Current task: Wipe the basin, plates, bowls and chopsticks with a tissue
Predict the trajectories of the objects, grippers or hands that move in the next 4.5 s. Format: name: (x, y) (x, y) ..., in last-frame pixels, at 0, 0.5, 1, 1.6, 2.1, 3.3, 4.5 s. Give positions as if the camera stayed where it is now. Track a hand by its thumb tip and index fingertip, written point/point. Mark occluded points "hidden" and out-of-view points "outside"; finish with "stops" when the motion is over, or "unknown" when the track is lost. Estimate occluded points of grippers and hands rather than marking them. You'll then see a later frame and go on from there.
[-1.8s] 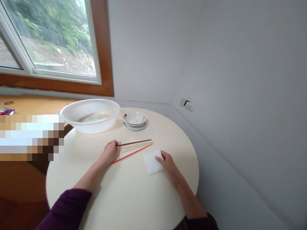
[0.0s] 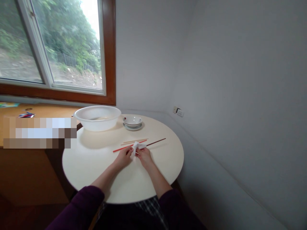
dark brown chopstick: (149, 144) (140, 145) (131, 143) (119, 141) (117, 137) (141, 148) (128, 131)
white tissue: (138, 148) (146, 144) (151, 144) (141, 146) (135, 153) (149, 143) (154, 145)
left hand: (134, 150)/(134, 154) (129, 143)/(127, 149) (117, 138)/(118, 142) (124, 142)/(125, 141) (124, 141)/(124, 143) (134, 153)/(131, 157) (124, 143)/(124, 143)
right hand: (135, 148)/(137, 147) (144, 143)/(145, 144) (149, 142)/(151, 144) (139, 146)/(140, 148) (133, 151)/(135, 152) (148, 141)/(149, 144) (154, 143)/(152, 145)

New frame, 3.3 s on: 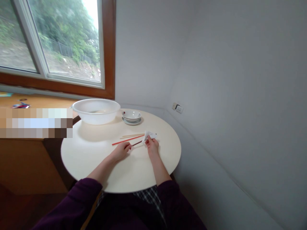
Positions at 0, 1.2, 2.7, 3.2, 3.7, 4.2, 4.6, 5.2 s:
dark brown chopstick: (141, 142) (127, 125) (125, 137) (126, 129) (123, 127) (124, 127) (137, 131) (140, 134)
red chopstick: (129, 139) (129, 139) (129, 139) (129, 139) (128, 140) (131, 147) (133, 150) (133, 150)
white tissue: (149, 137) (153, 139) (152, 144) (143, 143) (136, 142) (140, 150) (143, 152) (142, 152)
pair of pale wooden chopsticks: (132, 135) (132, 135) (132, 135) (132, 135) (129, 136) (133, 144) (138, 146) (138, 146)
left hand: (133, 146)/(130, 150) (123, 136)/(123, 136) (118, 134)/(117, 136) (116, 133)/(114, 135) (117, 134)/(115, 136) (117, 134)/(114, 136) (126, 134)/(124, 134) (127, 137)/(130, 137)

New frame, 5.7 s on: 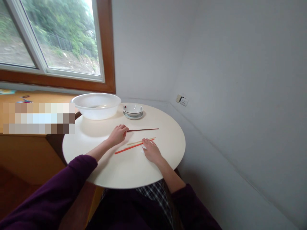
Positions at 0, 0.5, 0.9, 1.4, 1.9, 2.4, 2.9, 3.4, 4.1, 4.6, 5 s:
red chopstick: (135, 146) (134, 146) (127, 147) (137, 131) (142, 125) (142, 127) (142, 128) (141, 128) (133, 134) (123, 130) (113, 132)
white tissue: (144, 147) (144, 147) (150, 144) (147, 141) (137, 136) (138, 138) (139, 135) (136, 138) (138, 134) (145, 131) (137, 135)
left hand: (127, 133)/(130, 133) (124, 150)/(123, 152) (121, 150)/(122, 151) (124, 140)/(123, 144) (134, 134)/(132, 140) (133, 136)/(132, 141) (133, 137)/(134, 142) (132, 137)/(133, 139) (126, 132)/(124, 135) (110, 126)/(110, 129) (123, 132)/(125, 131)
right hand: (143, 148)/(141, 139) (143, 146)/(141, 139) (151, 138)/(147, 138) (147, 132)/(149, 136) (138, 128)/(138, 131) (143, 129)/(145, 133) (146, 130)/(140, 130) (135, 133)/(135, 132) (138, 133)/(141, 131) (143, 132)/(146, 130) (137, 135)/(140, 131)

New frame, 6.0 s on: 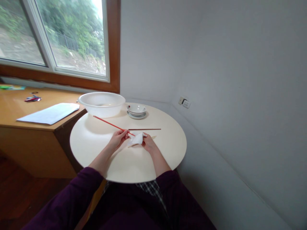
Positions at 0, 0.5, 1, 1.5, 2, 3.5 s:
red chopstick: (115, 126) (126, 126) (138, 131) (140, 132) (143, 131) (143, 130)
white tissue: (136, 140) (140, 134) (140, 138) (138, 139) stops
left hand: (129, 130)/(128, 134) (129, 130)/(126, 137) (134, 136)/(127, 143) stops
right hand: (137, 137)/(140, 135) (141, 133)/(141, 131) (141, 131)/(139, 131) (138, 135)/(137, 133) stops

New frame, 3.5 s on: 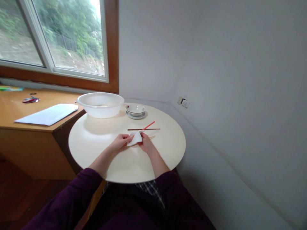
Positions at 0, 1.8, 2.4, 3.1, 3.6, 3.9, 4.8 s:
red chopstick: (142, 130) (136, 139) (136, 140) (137, 138) (127, 128) (118, 130) (114, 131)
white tissue: (135, 139) (155, 132) (156, 132) (157, 131) (157, 131) (148, 133) (141, 139)
left hand: (134, 138)/(128, 143) (133, 141)/(126, 145) (134, 142)/(125, 146) (134, 142)/(125, 146) (129, 134)/(127, 139) (129, 133)/(130, 135) (129, 133)/(130, 133)
right hand: (135, 135)/(135, 133) (156, 126)/(155, 125) (155, 133)/(155, 132) (156, 131)/(156, 134) (153, 132)/(154, 133) (148, 131)/(149, 130) (140, 133)/(144, 134)

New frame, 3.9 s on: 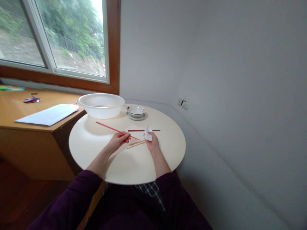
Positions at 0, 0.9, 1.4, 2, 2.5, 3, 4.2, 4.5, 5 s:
red chopstick: (118, 131) (114, 132) (115, 132) (119, 133) (130, 131) (135, 131) stops
white tissue: (148, 134) (141, 140) (142, 140) (144, 137) (150, 136) (153, 136) stops
left hand: (129, 134)/(130, 136) (129, 134)/(130, 134) (129, 134)/(130, 134) (129, 133)/(129, 133) (126, 131)/(126, 131) (121, 130)/(121, 130) (119, 131)/(121, 129) stops
right hand: (148, 132)/(149, 131) (140, 134)/(144, 135) (141, 134)/(143, 133) (143, 132)/(146, 131) (151, 130)/(153, 131) (154, 130)/(157, 131) stops

